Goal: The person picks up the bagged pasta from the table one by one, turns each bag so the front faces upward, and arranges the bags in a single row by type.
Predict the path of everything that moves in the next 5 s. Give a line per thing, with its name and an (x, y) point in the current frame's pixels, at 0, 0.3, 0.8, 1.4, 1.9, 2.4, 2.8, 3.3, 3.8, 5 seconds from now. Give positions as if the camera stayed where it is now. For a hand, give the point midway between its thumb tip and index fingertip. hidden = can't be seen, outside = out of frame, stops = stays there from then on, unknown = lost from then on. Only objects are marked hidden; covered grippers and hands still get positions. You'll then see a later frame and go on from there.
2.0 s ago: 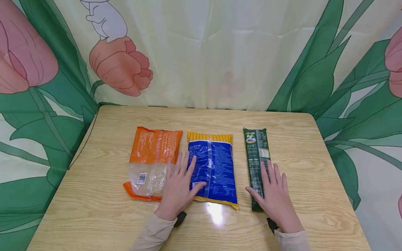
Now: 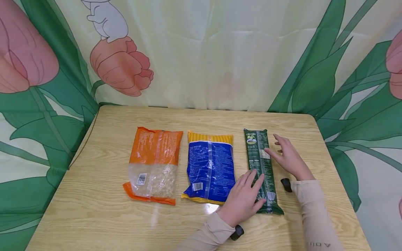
left hand: (268, 188) (272, 191) (274, 198) (273, 195) (272, 194) (277, 184) (271, 181) (269, 177) (266, 171) (262, 177)

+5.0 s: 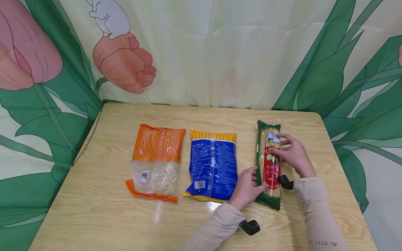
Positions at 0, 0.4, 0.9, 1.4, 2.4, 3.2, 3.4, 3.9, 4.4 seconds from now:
blue and yellow orecchiette bag: (213, 167) (213, 167) (213, 167) (213, 167) (214, 168) (219, 165) (218, 166) (219, 162) (216, 159)
left hand: (265, 176) (267, 180) (251, 171) (224, 166) (206, 164) (223, 158) (230, 159) (226, 156) (217, 153)
right hand: (275, 141) (274, 143) (263, 142) (249, 141) (234, 145) (234, 136) (233, 136) (233, 135) (240, 131)

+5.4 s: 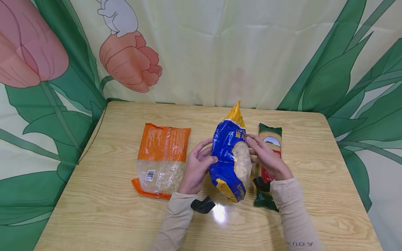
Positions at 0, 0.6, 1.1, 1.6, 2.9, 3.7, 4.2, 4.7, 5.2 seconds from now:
left hand: (218, 149) (220, 152) (218, 156) (217, 160) (213, 162) (209, 163) (197, 159) (173, 159) (162, 163)
right hand: (249, 136) (248, 134) (256, 133) (258, 131) (248, 137) (248, 137) (237, 134) (212, 135) (195, 136)

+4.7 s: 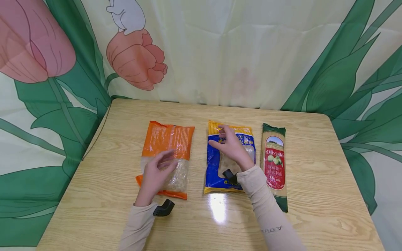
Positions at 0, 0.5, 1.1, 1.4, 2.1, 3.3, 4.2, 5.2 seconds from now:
left hand: (178, 157) (167, 161) (155, 166) (150, 166) (149, 166) (177, 155) (153, 151) (154, 155)
right hand: (216, 134) (200, 134) (188, 141) (188, 143) (185, 141) (179, 137) (186, 139) (186, 133)

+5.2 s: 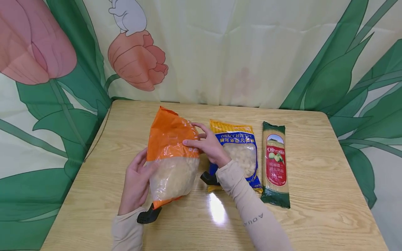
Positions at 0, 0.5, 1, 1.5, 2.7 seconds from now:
orange and clear pasta bag: (173, 156) (182, 156) (181, 157) (179, 156) (173, 159)
left hand: (157, 154) (169, 166) (165, 169) (160, 167) (151, 168)
right hand: (189, 132) (193, 132) (197, 130) (194, 137) (194, 138)

